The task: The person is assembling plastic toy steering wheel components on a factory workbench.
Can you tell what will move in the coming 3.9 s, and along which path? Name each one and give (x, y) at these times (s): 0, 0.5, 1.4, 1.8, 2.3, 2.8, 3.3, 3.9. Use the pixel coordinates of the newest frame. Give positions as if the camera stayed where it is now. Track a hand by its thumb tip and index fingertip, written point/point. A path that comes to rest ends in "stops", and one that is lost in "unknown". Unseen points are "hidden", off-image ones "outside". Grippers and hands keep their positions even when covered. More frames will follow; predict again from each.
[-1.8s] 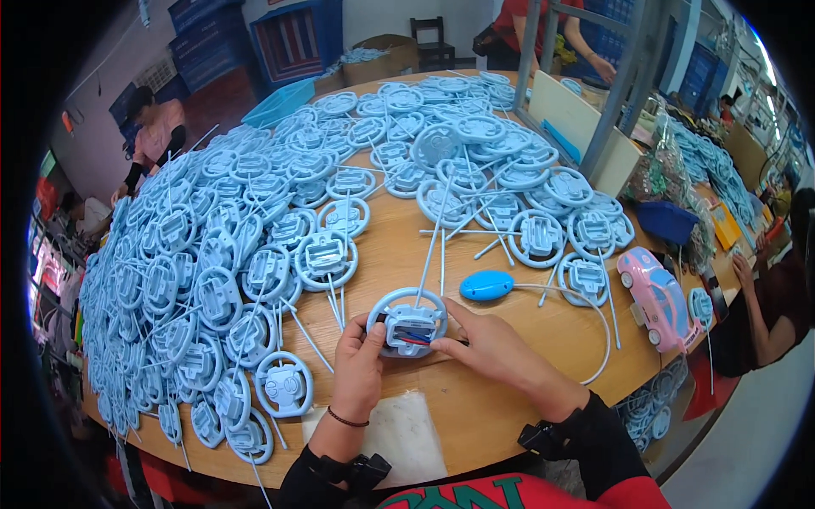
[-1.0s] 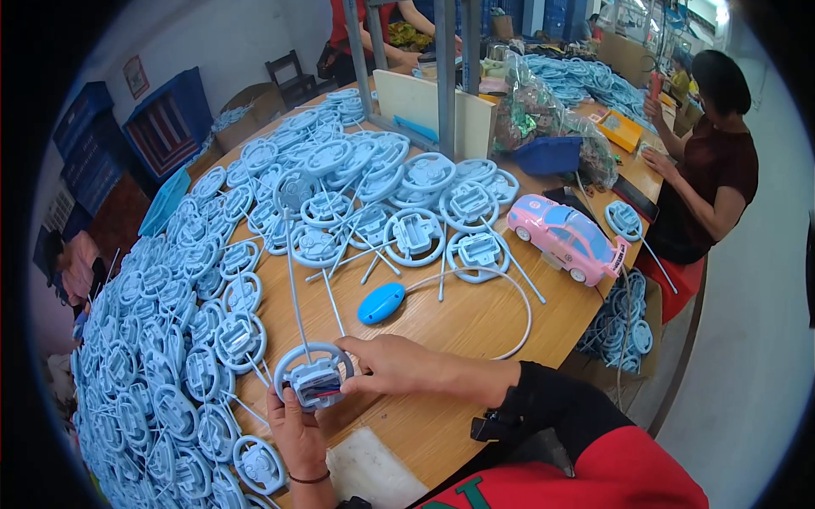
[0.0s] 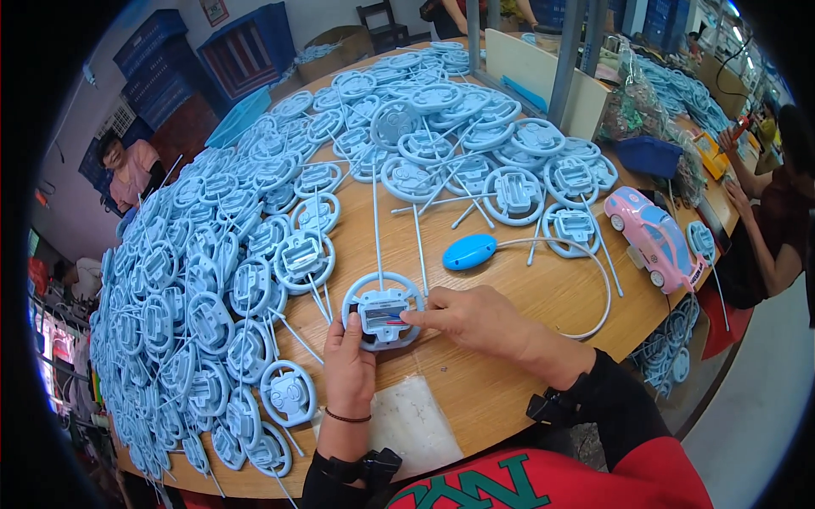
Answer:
light blue toy steering wheel: (382, 310) (381, 310) (375, 313) (375, 311) (382, 307) (386, 306) (377, 308) (239, 264)
left hand: (353, 316)/(360, 304) (352, 317)/(357, 304) (344, 319)/(350, 303) (341, 316)/(367, 298) (347, 315)/(373, 296) (349, 316)/(379, 297) (344, 317)/(367, 296) (223, 288)/(241, 259)

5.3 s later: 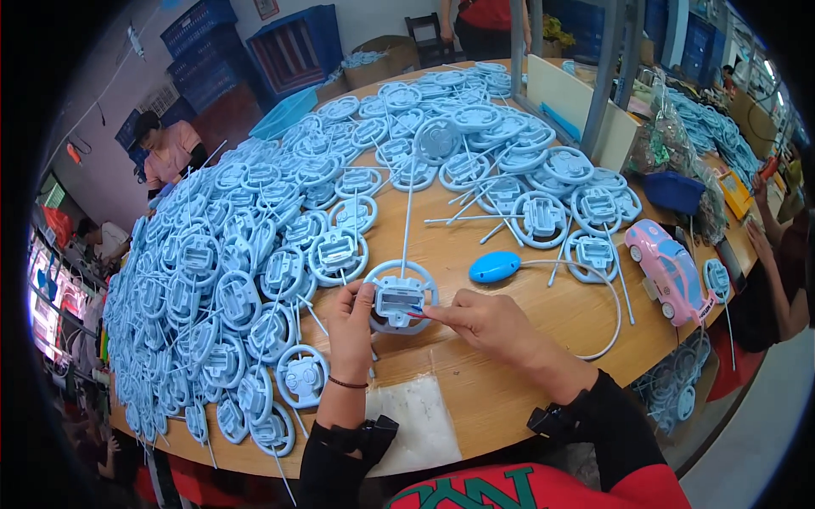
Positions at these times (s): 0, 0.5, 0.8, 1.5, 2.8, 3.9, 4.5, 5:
light blue toy steering wheel: (400, 296) (417, 301) (415, 305) (414, 302) (416, 306) (412, 306) (414, 299) (423, 301)
left hand: (369, 287)/(375, 285) (386, 296)/(393, 290) (380, 303)/(388, 296) (373, 295)/(399, 293) (383, 298)/(411, 297) (371, 298)/(401, 294) (369, 295)/(399, 289) (382, 296)/(410, 292)

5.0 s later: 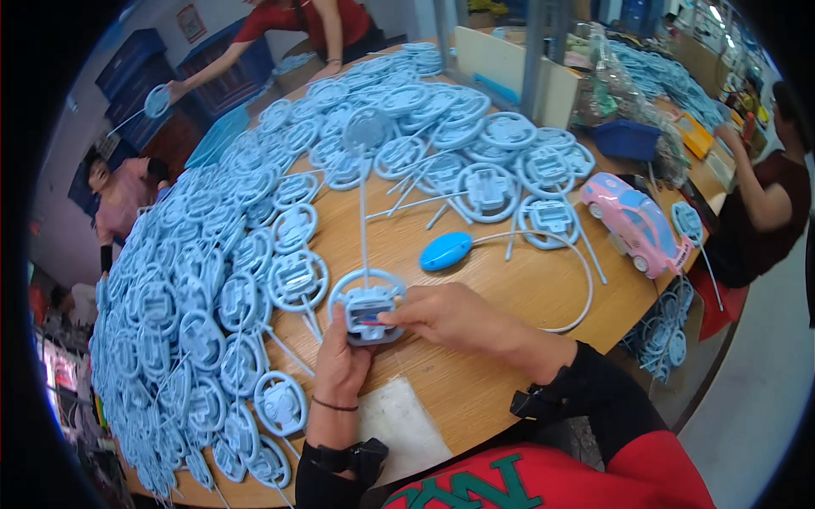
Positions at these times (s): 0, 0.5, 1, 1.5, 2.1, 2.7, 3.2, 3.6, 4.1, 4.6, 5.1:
light blue toy steering wheel: (369, 307) (357, 310) (335, 312) (169, 274) hidden hidden hidden hidden hidden hidden hidden
left hand: (329, 309)/(358, 298) (321, 311)/(349, 299) (298, 310)/(321, 302) (172, 262)/(167, 260) (280, 334)/(281, 336) (299, 318)/(296, 318) (391, 336)/(387, 334) (422, 368)/(417, 365) (422, 366)/(412, 364) (446, 322)/(441, 317) (426, 280)/(431, 277)
right hand: (404, 323)/(380, 319) (398, 325)/(382, 324) (393, 328)/(373, 322) (418, 336)/(412, 331) (407, 243)/(410, 240) (405, 243)/(403, 243) (406, 263)/(407, 256) (400, 261)/(402, 259) (479, 243)/(466, 237) (479, 297)/(459, 297) (507, 219)/(505, 220)

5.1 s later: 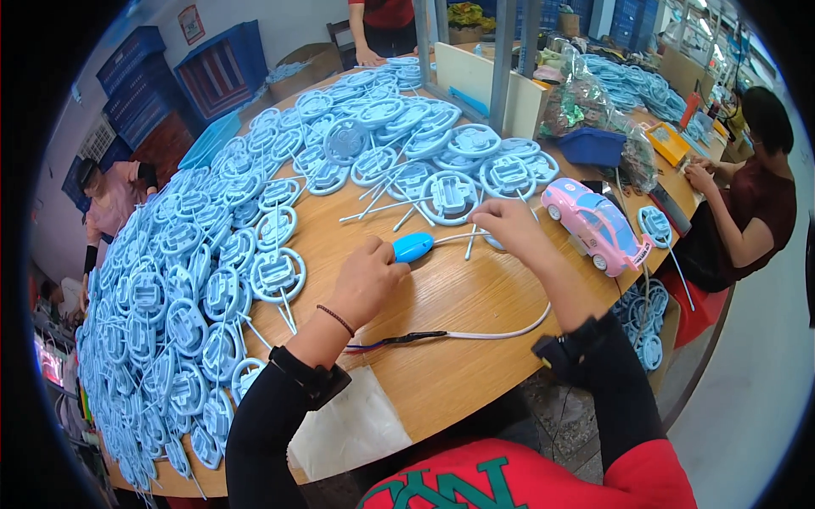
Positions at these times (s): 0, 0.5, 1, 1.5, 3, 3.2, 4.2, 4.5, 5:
blue oval tester with white cable and wire leads: (411, 247) (411, 247) (411, 247) (411, 247) (411, 247) (411, 247) (411, 247) (407, 253) (412, 290)
left hand: (397, 275)/(401, 273) (396, 280)/(398, 275) (397, 282)/(394, 283) (472, 301)/(471, 299) (501, 369)/(515, 357) (486, 390)/(504, 359) (477, 346)/(491, 310) (404, 271)/(395, 237) (399, 327)/(386, 288)
right hand: (473, 221)/(473, 223) (471, 227)/(475, 225) (472, 230)/(479, 226) (545, 252)/(542, 250) (688, 232)/(673, 218) (695, 207)/(676, 201) (720, 150)/(707, 142) (570, 187)/(557, 178) (454, 226)/(447, 176)

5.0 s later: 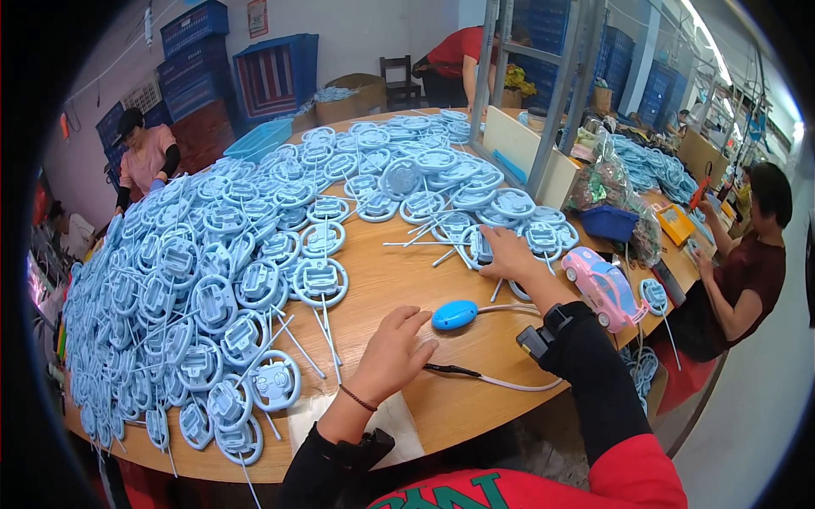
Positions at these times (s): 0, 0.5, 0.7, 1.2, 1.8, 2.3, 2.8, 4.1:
light blue toy steering wheel: (481, 247) (391, 308) (377, 310) (338, 306) (374, 314) (361, 315) (356, 316) (206, 188)
blue oval tester with white cable and wire leads: (455, 314) (455, 314) (455, 314) (447, 307) (446, 291) (460, 293) (458, 295) (448, 311)
left hand: (432, 347)/(427, 312) (369, 309)/(381, 304) (352, 312)/(367, 304) (313, 309)/(321, 300) (346, 317)/(353, 308) (332, 316)/(344, 308) (325, 316)/(340, 308) (198, 231)/(227, 214)
right hand: (484, 273)/(485, 229) (409, 339)/(407, 307) (415, 355)/(412, 326) (422, 336)/(415, 325) (419, 332)/(387, 323) (408, 333)/(377, 324) (403, 336)/(375, 327) (448, 301)/(427, 277)

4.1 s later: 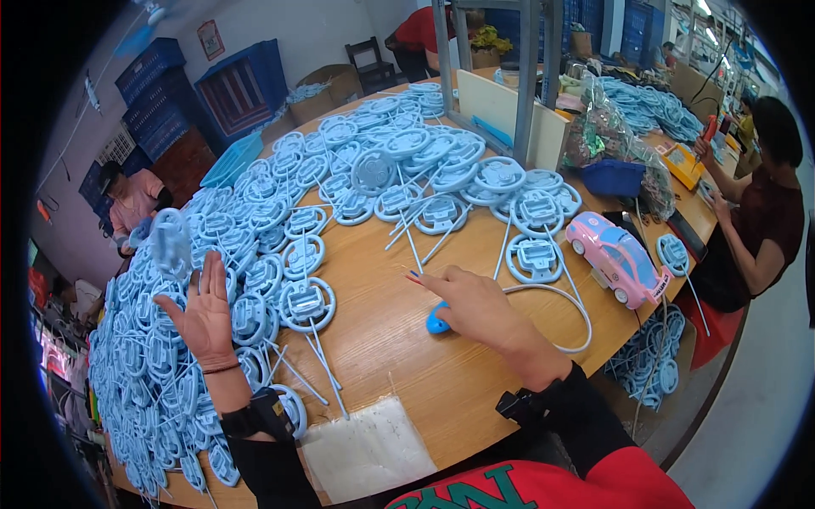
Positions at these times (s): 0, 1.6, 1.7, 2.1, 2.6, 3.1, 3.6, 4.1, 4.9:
light blue toy steering wheel: (534, 257) (488, 243) (489, 243) (508, 241) (543, 237) stops
light blue toy steering wheel: (541, 181) (541, 181) (541, 181) (540, 179) (534, 189) (507, 209) (595, 270) hidden hidden
light blue toy steering wheel: (564, 199) (564, 199) (564, 199) (567, 200) (553, 216) (595, 238) (595, 238) (538, 251) (451, 226)
blue oval tester with white cable and wire leads: (441, 318) (429, 292) (430, 292) (428, 308) (425, 296) (437, 296) (451, 295) stops
left hand: (173, 288)/(198, 261) (449, 267)/(475, 247) (446, 263)/(470, 246) (545, 229)/(554, 202) (506, 220)/(509, 210) (464, 203)/(467, 190) (525, 236)/(520, 193) (532, 287)/(533, 239) (404, 240)/(423, 222)
right hand: (441, 303)/(413, 282) (381, 330)/(387, 327) (379, 329)/(393, 330) (384, 343)/(387, 337) (384, 338)/(382, 329) (393, 352)/(391, 344) (591, 274)/(586, 265) (621, 114)/(614, 104) (505, 238)/(486, 234)

